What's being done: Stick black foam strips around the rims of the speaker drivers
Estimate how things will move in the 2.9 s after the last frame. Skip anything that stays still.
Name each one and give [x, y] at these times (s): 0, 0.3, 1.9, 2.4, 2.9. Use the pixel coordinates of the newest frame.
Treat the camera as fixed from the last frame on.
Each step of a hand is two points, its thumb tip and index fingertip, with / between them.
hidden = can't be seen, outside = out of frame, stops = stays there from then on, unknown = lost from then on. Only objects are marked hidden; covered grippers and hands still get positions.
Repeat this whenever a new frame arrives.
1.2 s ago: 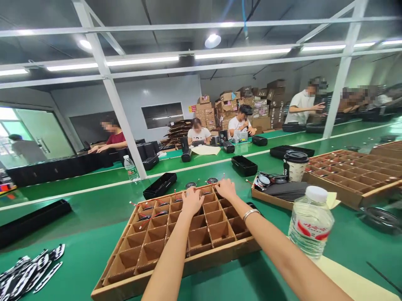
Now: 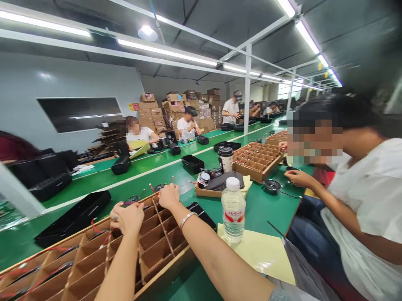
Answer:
square speaker driver with red wire: [128, 205] [139, 210] outside stops
square speaker driver with red wire: hidden [160, 204] outside stops
yellow backing paper sheet: [259, 253] [259, 253] [259, 253] [260, 252] [281, 244]
clear water bottle with red label: [233, 212] [233, 212] [233, 212] [233, 212] [244, 200]
left hand: [142, 203]/[140, 207] [133, 196]/[132, 198] outside [247, 262]/[223, 232] [266, 242]/[254, 217]
right hand: [159, 197]/[162, 194] [155, 195]/[159, 192] [217, 272]/[212, 267] [288, 257]/[294, 270] [300, 242]/[305, 256]

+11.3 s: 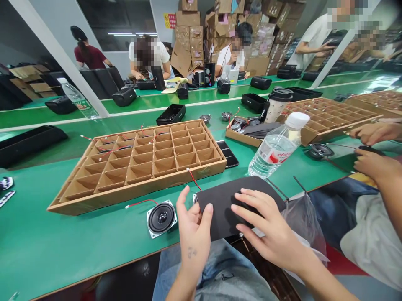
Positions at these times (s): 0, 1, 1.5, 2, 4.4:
square speaker driver with red wire: [196, 200] [196, 200] [196, 200] [196, 200] [205, 206]
clear water bottle with red label: [275, 149] [271, 148] [267, 154] stops
black foam sheet with yellow backing: [237, 206] [269, 187] [262, 189] stops
left hand: [211, 203]/[191, 188] [234, 180]/[235, 176] [234, 241]/[245, 225] [243, 260]/[255, 254] [203, 221]/[202, 194]
right hand: [245, 218]/[235, 204] [257, 161]/[267, 147] [276, 185]/[301, 170] [230, 195]/[230, 196] unknown

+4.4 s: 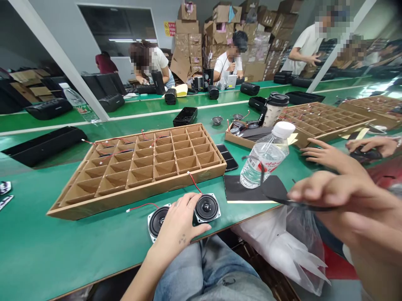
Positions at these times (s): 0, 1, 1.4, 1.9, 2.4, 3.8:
square speaker driver with red wire: [206, 208] [205, 217] stops
thin black foam strip: hidden [235, 217] [248, 205] [240, 200] [240, 199] [226, 206]
left hand: [204, 223]/[203, 197] [199, 235]/[210, 203] [204, 238]/[203, 190] [201, 236]/[201, 207] stops

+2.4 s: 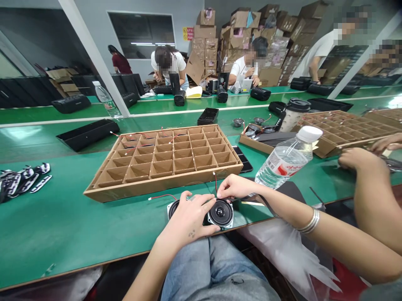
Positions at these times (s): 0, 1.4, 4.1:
thin black foam strip: [258, 198] [243, 203] [248, 178]
right hand: [218, 197]/[220, 201] [245, 210]/[233, 203] [281, 165]/[280, 166]

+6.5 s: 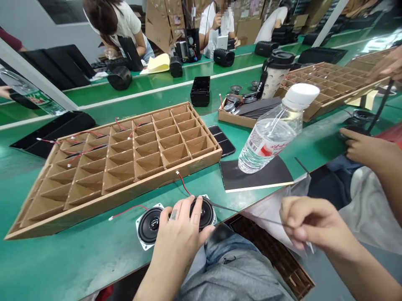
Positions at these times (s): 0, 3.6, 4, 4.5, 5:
thin black foam strip: [254, 217] [235, 190] [228, 209] [234, 206] [238, 203]
left hand: [206, 218]/[202, 197] [184, 221]/[198, 195] [189, 223]/[199, 195] [196, 226]/[200, 194] [196, 226]/[202, 196]
right hand: [291, 230]/[293, 229] [267, 173]/[260, 173] [280, 183]/[273, 183] [263, 240]/[257, 207] [272, 216]/[272, 211]

